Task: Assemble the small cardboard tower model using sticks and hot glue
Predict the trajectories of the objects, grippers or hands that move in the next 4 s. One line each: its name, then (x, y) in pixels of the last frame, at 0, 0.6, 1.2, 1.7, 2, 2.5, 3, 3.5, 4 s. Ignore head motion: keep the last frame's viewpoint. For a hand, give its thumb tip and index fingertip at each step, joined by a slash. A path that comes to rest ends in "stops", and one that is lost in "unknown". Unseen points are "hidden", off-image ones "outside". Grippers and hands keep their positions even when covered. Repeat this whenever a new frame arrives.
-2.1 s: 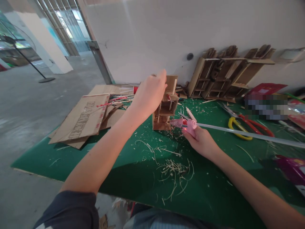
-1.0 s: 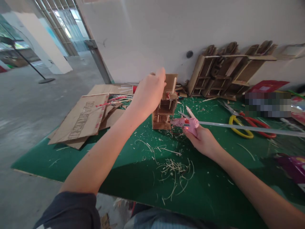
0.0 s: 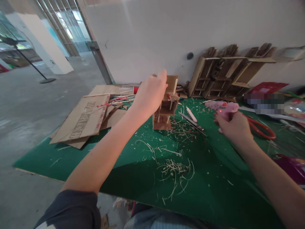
pink hot glue gun: (225, 108) (215, 111) stops
right hand: (215, 116)/(217, 117) (209, 124)/(217, 125) (165, 128)/(158, 124) (168, 133)/(157, 121) (166, 134)/(159, 124) (164, 133)/(159, 123) (154, 129)/(153, 126) (152, 130)/(154, 124) (154, 130)/(157, 123)

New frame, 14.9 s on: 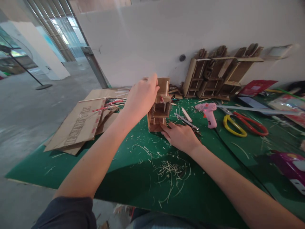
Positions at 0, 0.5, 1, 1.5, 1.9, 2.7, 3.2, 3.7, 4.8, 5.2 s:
right hand: (164, 131)/(162, 125) (165, 131)/(164, 126) (165, 128)/(164, 125) (170, 123)/(171, 122) (173, 122)/(170, 124) (173, 124)/(169, 123) (169, 125)/(169, 126) (174, 125)/(171, 125) stops

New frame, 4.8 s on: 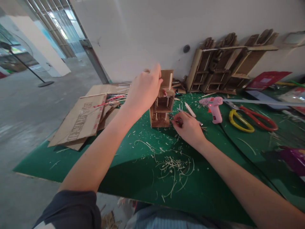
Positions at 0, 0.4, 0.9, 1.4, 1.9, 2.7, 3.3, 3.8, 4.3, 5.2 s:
right hand: (175, 121)/(174, 121) (176, 120)/(172, 120) (177, 119)/(172, 119) (177, 119)/(171, 119) (169, 125)/(167, 121) (168, 123)/(166, 119) (171, 121)/(168, 116) (170, 120)/(167, 119) (173, 118)/(171, 119) (171, 121)/(166, 122)

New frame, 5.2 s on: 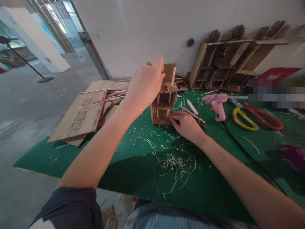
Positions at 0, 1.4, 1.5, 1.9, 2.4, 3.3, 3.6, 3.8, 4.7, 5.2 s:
right hand: (173, 118)/(168, 119) (168, 124)/(166, 118) (168, 124)/(168, 118) (171, 125)/(171, 125) (176, 122)/(166, 117) (172, 124)/(167, 115) (176, 125)/(166, 116) (177, 123)/(165, 116) (175, 127)/(168, 117) (178, 123)/(173, 115)

